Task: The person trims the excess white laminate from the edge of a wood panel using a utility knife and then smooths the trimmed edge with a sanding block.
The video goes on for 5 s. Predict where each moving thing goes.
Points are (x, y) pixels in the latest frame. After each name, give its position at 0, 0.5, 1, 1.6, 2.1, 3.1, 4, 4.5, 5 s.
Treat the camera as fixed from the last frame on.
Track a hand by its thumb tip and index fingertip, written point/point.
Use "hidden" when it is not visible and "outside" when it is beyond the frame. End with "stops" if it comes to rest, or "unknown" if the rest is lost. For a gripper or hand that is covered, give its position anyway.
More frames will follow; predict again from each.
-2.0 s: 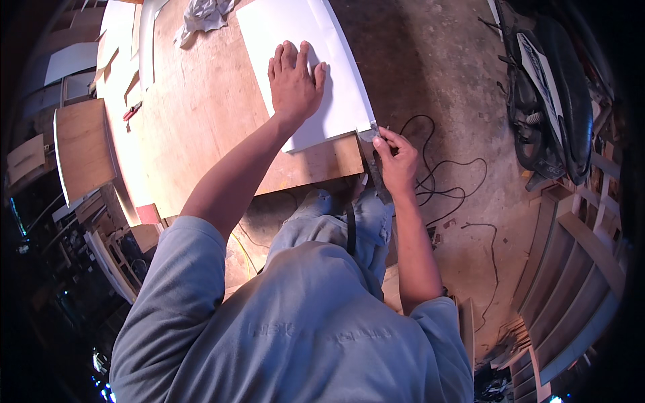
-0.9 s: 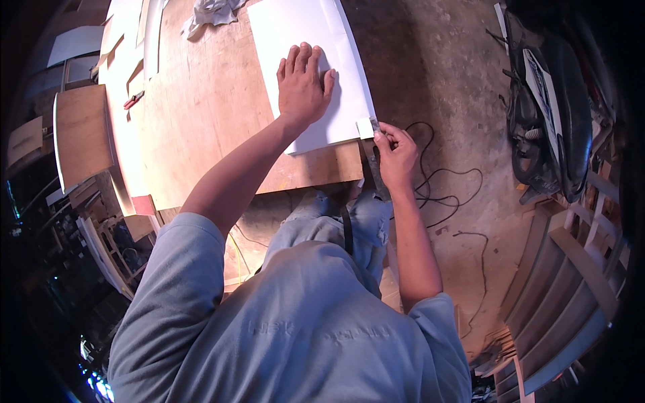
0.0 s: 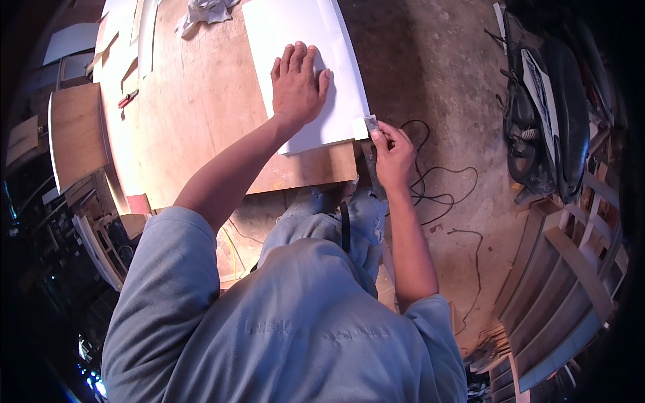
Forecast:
slotted steel plane blade: (373, 153) (373, 158) (371, 145) (373, 142) (407, 158) (378, 144) (366, 163) (374, 170) (375, 168)
left hand: (326, 71)/(312, 47) (326, 73)/(313, 48) (322, 77)/(321, 51) (321, 83)/(325, 54) (346, 107)/(356, 93) (360, 88)/(353, 96) (347, 105)/(338, 112) (344, 112)/(337, 113) (343, 111)/(337, 114)
right hand: (375, 133)/(378, 125) (375, 134)/(379, 125) (370, 121)/(374, 112) (373, 113)/(374, 105) (417, 129)/(405, 135) (359, 133)/(384, 133) (372, 145)/(376, 138) stops

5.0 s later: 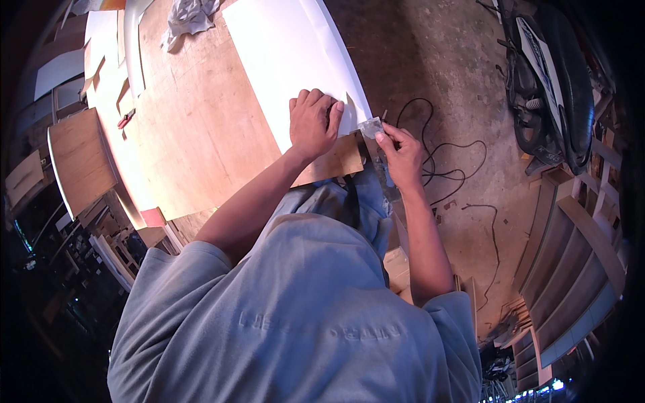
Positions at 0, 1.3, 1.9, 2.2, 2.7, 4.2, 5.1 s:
slotted steel plane blade: (380, 156) (371, 141) (375, 140) (381, 147) (402, 162) (376, 144) (373, 139)
left hand: (340, 104)/(335, 107) (339, 108)/(333, 111) (345, 113)/(336, 105) (367, 131)/(366, 105) (358, 131)/(357, 110) (347, 113)/(351, 107) (350, 120)/(354, 112)
right hand: (378, 136)/(382, 125) (370, 122)/(372, 109) (371, 125)/(374, 112) (378, 129)/(379, 116) (402, 142)/(402, 132) (369, 119)/(370, 111) (370, 120)/(372, 109)

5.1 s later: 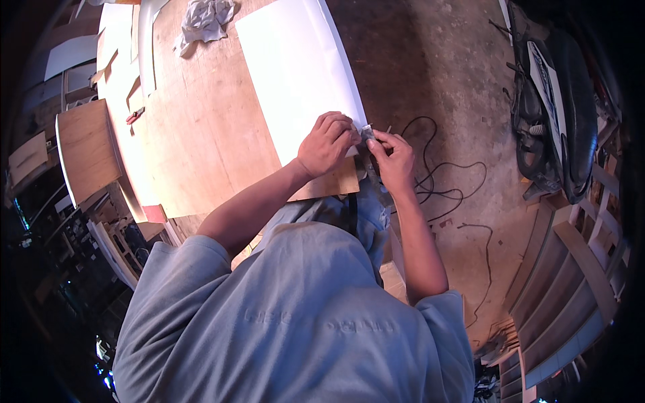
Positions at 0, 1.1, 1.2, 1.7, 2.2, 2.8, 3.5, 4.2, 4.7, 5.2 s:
slotted steel plane blade: (372, 161) (371, 154) (369, 153) (371, 151) (374, 148) (372, 143) (365, 133) (358, 102) (347, 63) (495, 150)
thin white laminate strip: hidden hidden hidden hidden hidden hidden (342, 78) (337, 74) (334, 69) (388, 106)
left hand: (351, 142)/(355, 135) (351, 145)/(354, 138) (351, 144)/(354, 138) (347, 145)/(352, 139) (346, 144)/(349, 139) (350, 147)/(351, 140) (348, 149)/(351, 142) (349, 152)/(353, 145) (350, 152)/(355, 146) (427, 178)/(444, 156)
right hand: (370, 142)/(373, 132) (364, 128)/(368, 119) (362, 127)/(366, 117) (367, 127)/(370, 116) (368, 125)/(371, 113) (366, 118)/(368, 110) (360, 108)/(363, 97) (347, 73)/(352, 65) (333, 38)/(339, 31) (511, 126)/(510, 121)

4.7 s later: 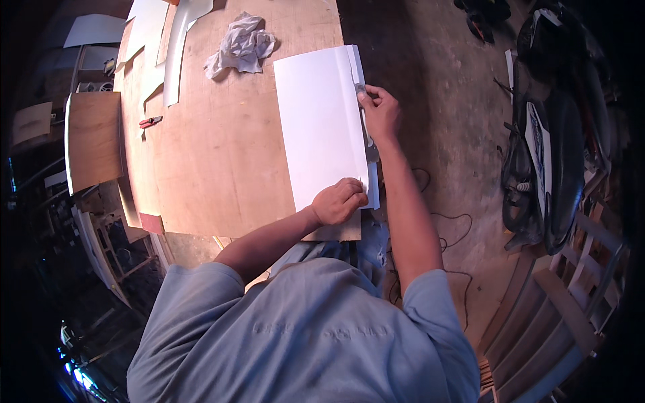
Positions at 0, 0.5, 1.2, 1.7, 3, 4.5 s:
slotted steel plane blade: (367, 121) (482, 211) (453, 235) (395, 245) (370, 231) (384, 218)
thin white laminate strip: (356, 126) (402, 161) (422, 124) (395, 90) stops
left hand: (358, 203)/(363, 199) (420, 232)/(438, 215) (426, 138)/(419, 110) (367, 185)/(378, 175) (357, 155)/(369, 140) (386, 145)/(380, 158)
right hand: (359, 96)/(365, 89) (499, 191)/(500, 186) (473, 215)/(468, 210) (405, 220)/(401, 216) (371, 218)/(379, 205) (402, 208)/(380, 193)

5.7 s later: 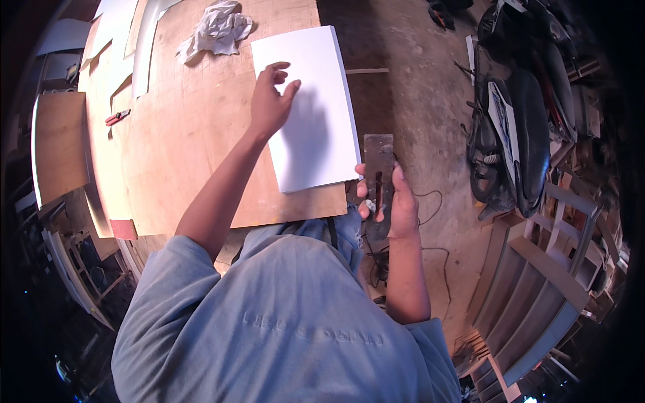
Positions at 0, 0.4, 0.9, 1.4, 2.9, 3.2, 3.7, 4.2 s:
slotted steel plane blade: (379, 183) (418, 175) (360, 131) (353, 117) (346, 80) (338, 70) (338, 66) (338, 58)
left hand: (299, 83)/(286, 66) (361, 207)/(365, 162) (310, 83)/(292, 57) (311, 86)/(295, 60) stops
right hand: (403, 164)/(376, 153) (439, 160)/(419, 147) (354, 137)/(360, 115) (342, 122)/(350, 102) (338, 84)/(345, 68) (332, 75)/(336, 57) (335, 74)/(338, 55) (332, 61)/(336, 43)

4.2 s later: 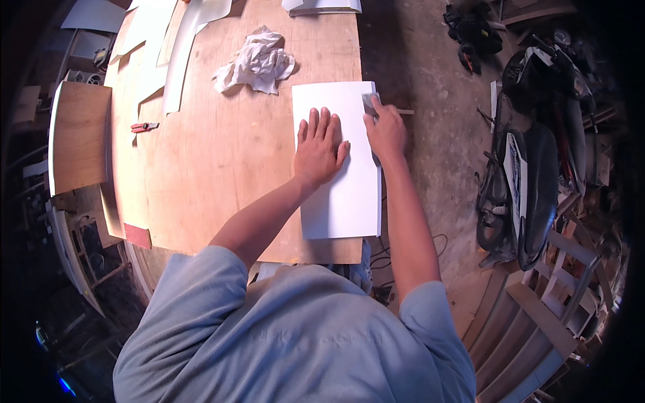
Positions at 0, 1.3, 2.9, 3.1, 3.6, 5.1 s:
slotted steel plane blade: (372, 114) (405, 168) (436, 280) (437, 279) (439, 283) (422, 250)
white laminated wood panel: (338, 159) (338, 159) (338, 159) (338, 159) (338, 159) (352, 161)
left hand: (345, 143)/(332, 115) (343, 139)/(331, 114) (448, 252)/(437, 252) (445, 235)/(437, 238) (441, 222)/(435, 230) (410, 213)/(418, 193)
right hand: (367, 117)/(372, 98) (390, 172)/(414, 145) (417, 294)/(457, 280) (423, 305)/(451, 283) (442, 327)/(453, 300) (411, 257)/(408, 247)

